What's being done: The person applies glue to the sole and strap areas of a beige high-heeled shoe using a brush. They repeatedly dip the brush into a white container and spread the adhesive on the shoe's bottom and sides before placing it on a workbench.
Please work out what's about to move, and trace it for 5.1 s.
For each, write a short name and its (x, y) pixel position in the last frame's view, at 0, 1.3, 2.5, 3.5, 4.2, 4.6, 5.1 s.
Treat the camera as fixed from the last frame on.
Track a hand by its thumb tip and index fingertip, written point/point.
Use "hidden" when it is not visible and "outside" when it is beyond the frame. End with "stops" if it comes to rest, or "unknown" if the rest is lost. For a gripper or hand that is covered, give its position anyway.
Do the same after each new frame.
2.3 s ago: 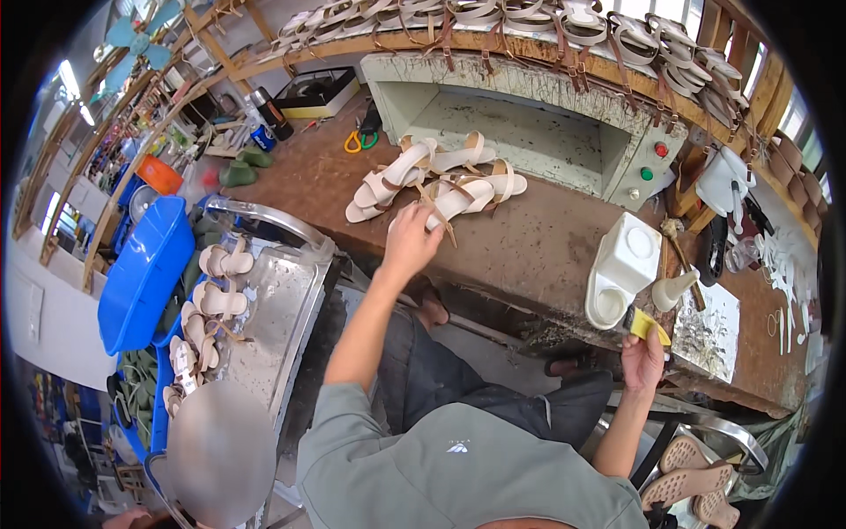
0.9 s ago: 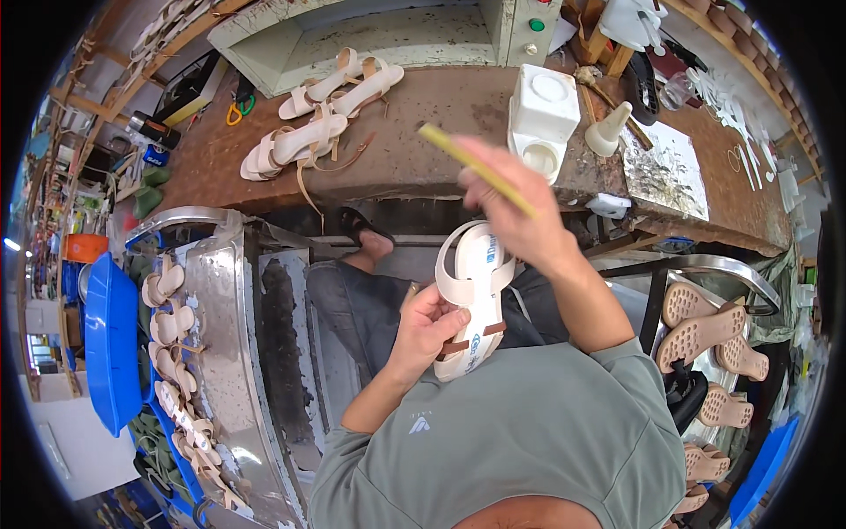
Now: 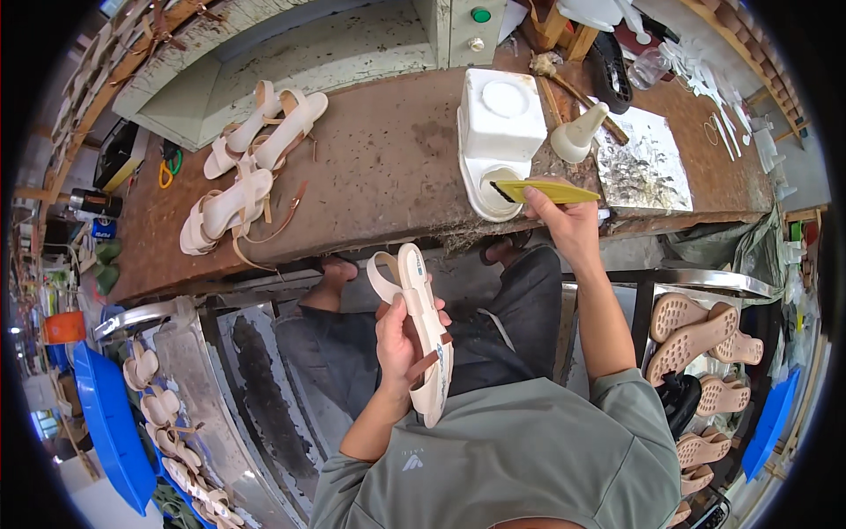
yellow-handled glue brush: (545, 192) (518, 288) (537, 354) (556, 400) (569, 412) (567, 393) (565, 396)
beige sandal with brown strap: (420, 333) (452, 321) (458, 356) (463, 358) (462, 377) stops
left hand: (397, 298)/(426, 279) (406, 285)/(458, 255) (400, 318)/(466, 285) (417, 313)/(476, 282) (427, 357)/(475, 305) (429, 370)/(468, 300) (420, 341)/(482, 331)
right hand: (531, 192)/(526, 187) (510, 299)/(513, 274) (528, 368)/(540, 350) (540, 409)/(550, 391) (559, 427)/(560, 405) (551, 402)/(565, 382) (544, 401)/(560, 384)

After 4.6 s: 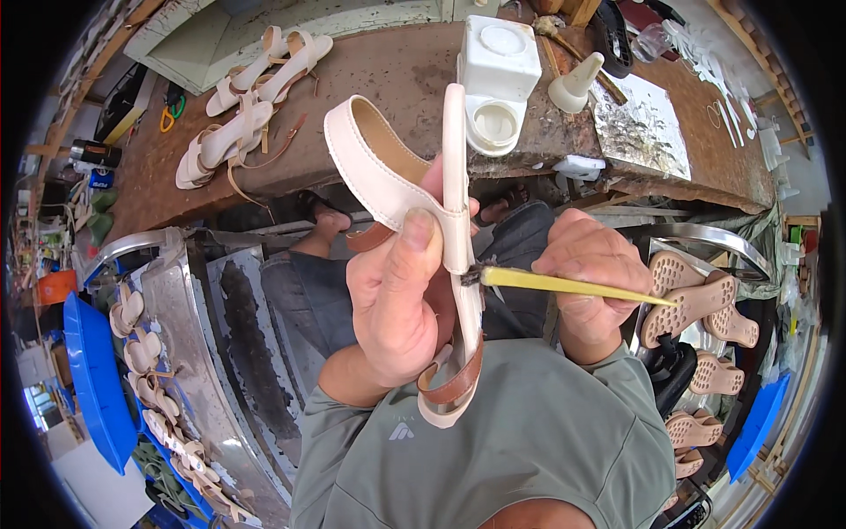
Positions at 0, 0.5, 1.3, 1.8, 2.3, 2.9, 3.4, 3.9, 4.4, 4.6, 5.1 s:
yellow-handled glue brush: (562, 286) (560, 288) (557, 294) (536, 332) (526, 272) (508, 238) (548, 128) (535, 126) (541, 141) (559, 135) (539, 146)
beige sandal with brown strap: (449, 258) (446, 258) (443, 269) (422, 261) (408, 270) (326, 175) (325, 202) (361, 185) (373, 191) (367, 192) (363, 234)
left hand: (406, 222)/(452, 170) (400, 202)/(467, 206) (391, 210)/(453, 201) (349, 225)/(421, 163) (339, 238)/(400, 159) (223, 208)/(270, 104) (381, 228)/(389, 218) (415, 211)/(419, 205) (429, 212)/(431, 202) (429, 213)/(429, 205) (436, 238)/(442, 217)
right hand: (544, 300)/(560, 270) (536, 299)/(554, 269) (531, 317)/(553, 282) (520, 359)/(525, 327) (491, 281)/(499, 258) (489, 219)/(468, 231) (544, 114)/(528, 121) (521, 129)/(520, 121) (535, 134)/(528, 141) (545, 133)/(540, 131) (540, 141)/(529, 142)

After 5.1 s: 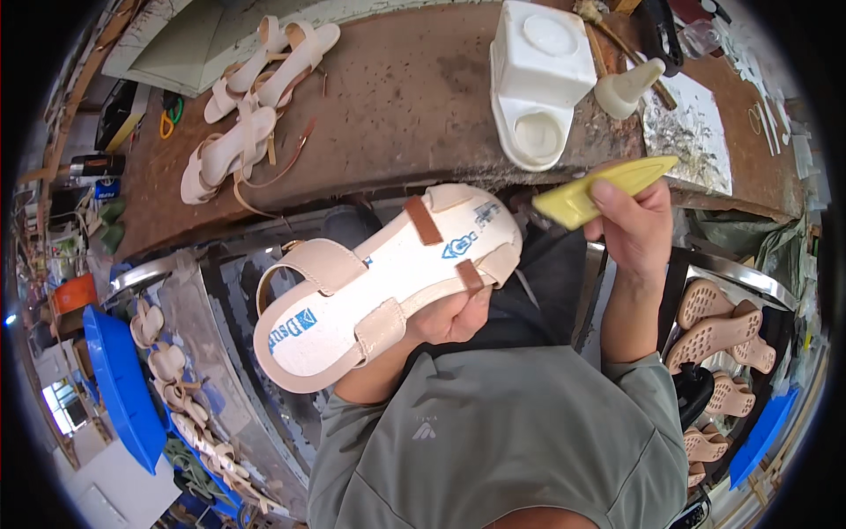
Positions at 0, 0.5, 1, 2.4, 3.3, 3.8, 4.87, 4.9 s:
yellow-handled glue brush: (598, 190) (596, 409) (590, 386) (570, 309) (560, 466) (588, 467) (582, 459) (574, 468)
beige sandal with brown strap: (390, 280) (367, 341) (351, 349) (418, 255) (413, 389) (416, 378) (309, 374) (309, 375)
left hand: (472, 284)/(478, 262) (481, 352)/(485, 324) (471, 363)/(469, 334) (439, 348)/(458, 340) (417, 455)/(458, 366) (429, 441)/(472, 363) (456, 437)/(446, 412) (457, 438)/(445, 411)
right hand: (599, 186)/(585, 182) (579, 419)/(578, 395) (592, 406)/(600, 363) (550, 324)/(559, 292) (541, 475)/(555, 463) (580, 479)/(585, 461) (557, 489)/(565, 482) (555, 488)/(565, 478)

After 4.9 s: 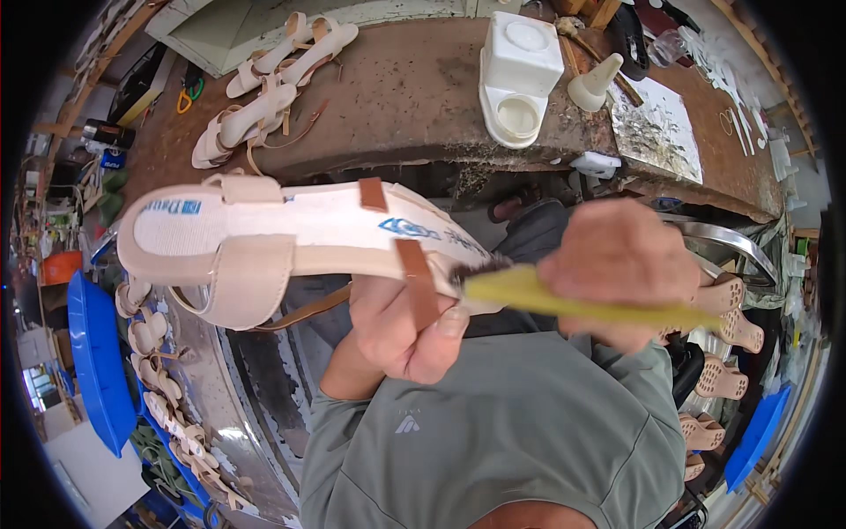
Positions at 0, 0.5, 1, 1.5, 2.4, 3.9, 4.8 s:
yellow-handled glue brush: (582, 299) (608, 358) (589, 173) (538, 171) (543, 282) (634, 361) (625, 335)
beige sandal with brown strap: (317, 238) (348, 213) (409, 233) (397, 223) (416, 229) (452, 251) (454, 219)
left hand: (456, 315)/(442, 297) (421, 267)/(422, 253) (327, 269)/(387, 230) (333, 256)/(328, 203) (455, 270)/(462, 242) (427, 308)/(393, 281) (490, 258)/(503, 216)
right hand: (568, 344)/(576, 304) (605, 364)/(605, 340) (589, 131)/(567, 140) (521, 125)/(505, 138) (557, 314)/(541, 263) (616, 345)/(621, 331) (600, 347)/(602, 305)

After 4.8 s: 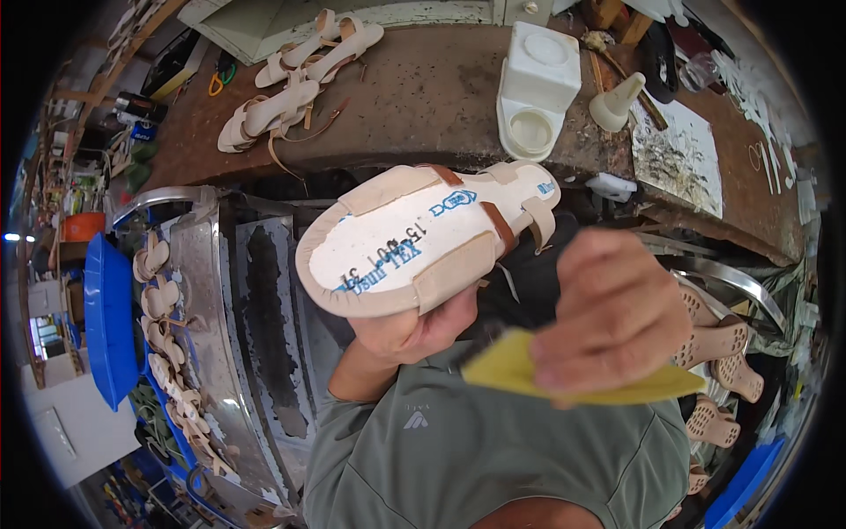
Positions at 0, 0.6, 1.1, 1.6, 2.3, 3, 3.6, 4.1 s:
yellow-handled glue brush: (575, 372) (533, 299) (524, 232) (489, 236) (571, 143) (570, 147) (524, 217) (519, 290)
beige sandal with brown strap: (426, 231) (375, 246) (328, 259) (333, 173) (397, 160) (440, 155) (429, 185) (409, 210)
left hand: (462, 272)/(470, 234) (419, 285)/(404, 253) (320, 316)/(269, 284) (386, 271)/(375, 156) (381, 190)/(401, 179) (437, 199)/(450, 216) (434, 283)/(430, 283) (411, 324)/(410, 316)
right hand: (549, 378)/(551, 337) (529, 377)/(525, 335) (499, 214)/(478, 220) (470, 205)/(459, 220) (564, 140)/(559, 134) (575, 143)/(569, 133) (515, 233)/(524, 206) (506, 309)/(518, 277)

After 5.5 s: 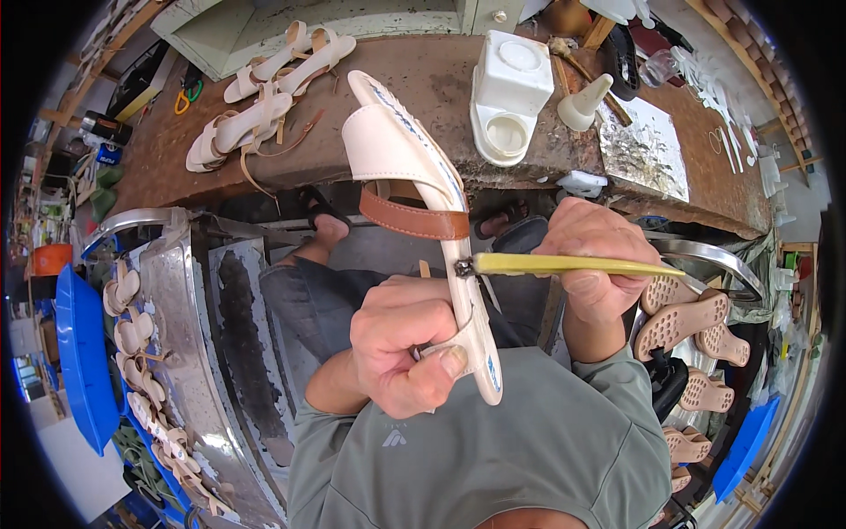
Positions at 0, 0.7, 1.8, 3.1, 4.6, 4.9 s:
yellow-handled glue brush: (566, 264) (580, 231) (556, 265) (684, 87) outside outside
beige sandal with brown strap: (436, 231) (422, 228) (435, 373) hidden hidden hidden
beige sandal with brown strap: (247, 123) (247, 123) (247, 123) hidden (239, 111) (184, 72)
left hand: (456, 354)/(440, 351) (449, 350)/(432, 350) (361, 374)/(387, 362) unknown
right hand: (555, 279)/(562, 249) (573, 244)/(577, 220) (535, 259)/(515, 271) (670, 51)/(646, 59) outside outside

